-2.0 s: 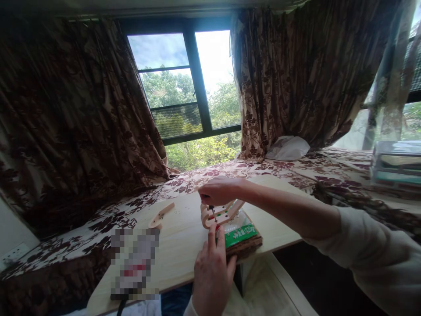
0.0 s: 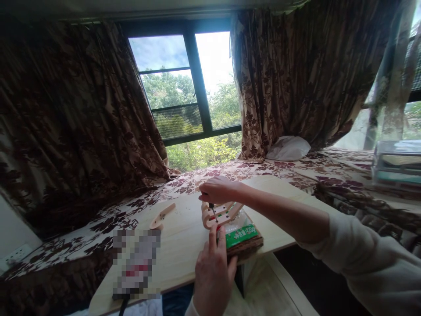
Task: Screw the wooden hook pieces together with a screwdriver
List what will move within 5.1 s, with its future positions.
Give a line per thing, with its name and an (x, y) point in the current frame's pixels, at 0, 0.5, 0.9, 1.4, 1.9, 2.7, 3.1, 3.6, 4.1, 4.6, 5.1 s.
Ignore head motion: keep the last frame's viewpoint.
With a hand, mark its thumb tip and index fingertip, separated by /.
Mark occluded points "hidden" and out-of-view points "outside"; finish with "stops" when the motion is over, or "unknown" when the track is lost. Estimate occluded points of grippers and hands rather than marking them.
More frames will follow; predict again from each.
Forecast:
left hand: (227, 255)/(221, 226) (228, 255)/(222, 227) (227, 255)/(222, 227) (227, 256)/(221, 227) (227, 256)/(222, 227) (226, 256)/(221, 228) (227, 255)/(222, 227) (227, 255)/(222, 227) (223, 256)/(221, 233) (232, 255)/(232, 229) (214, 232)/(209, 228)
right hand: (201, 198)/(205, 197) (201, 204)/(203, 201) (205, 198)/(210, 197) (205, 193)/(210, 193) (205, 195)/(209, 197) (206, 192)/(212, 194) (205, 199)/(207, 199) (208, 202)/(209, 202) (210, 202)/(210, 202) (210, 200)/(213, 199) (215, 203)/(213, 201)

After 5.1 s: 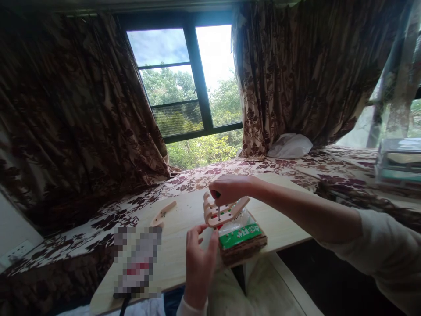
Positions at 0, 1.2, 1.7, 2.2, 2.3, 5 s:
black-handled screwdriver: (218, 204) (221, 197) (228, 205) (213, 202) hidden (232, 222)
wooden hook assembly on green-wrapped block: (235, 225) (240, 219) (241, 222) (227, 221) (214, 205) hidden
left hand: (217, 231)/(212, 227) (224, 204)/(218, 197) (214, 174)/(214, 180) (215, 181)/(213, 183) (204, 184)/(202, 185) unknown
right hand: (218, 201)/(216, 199) (225, 196)/(223, 196) (229, 204)/(224, 202) (225, 209)/(227, 213) (225, 207)/(229, 215) (241, 225)/(232, 223)

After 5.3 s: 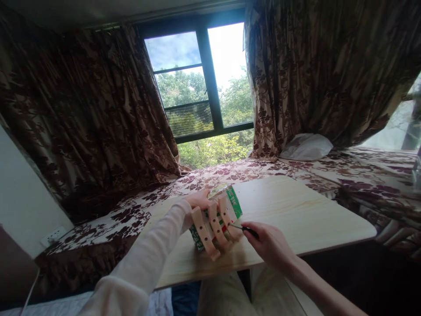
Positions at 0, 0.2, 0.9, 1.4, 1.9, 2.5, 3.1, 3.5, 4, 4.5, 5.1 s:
black-handled screwdriver: (245, 229) (238, 230) (239, 230) (238, 228) (236, 226) (237, 226) (239, 226) (237, 225) (241, 227) (244, 224) (245, 227)

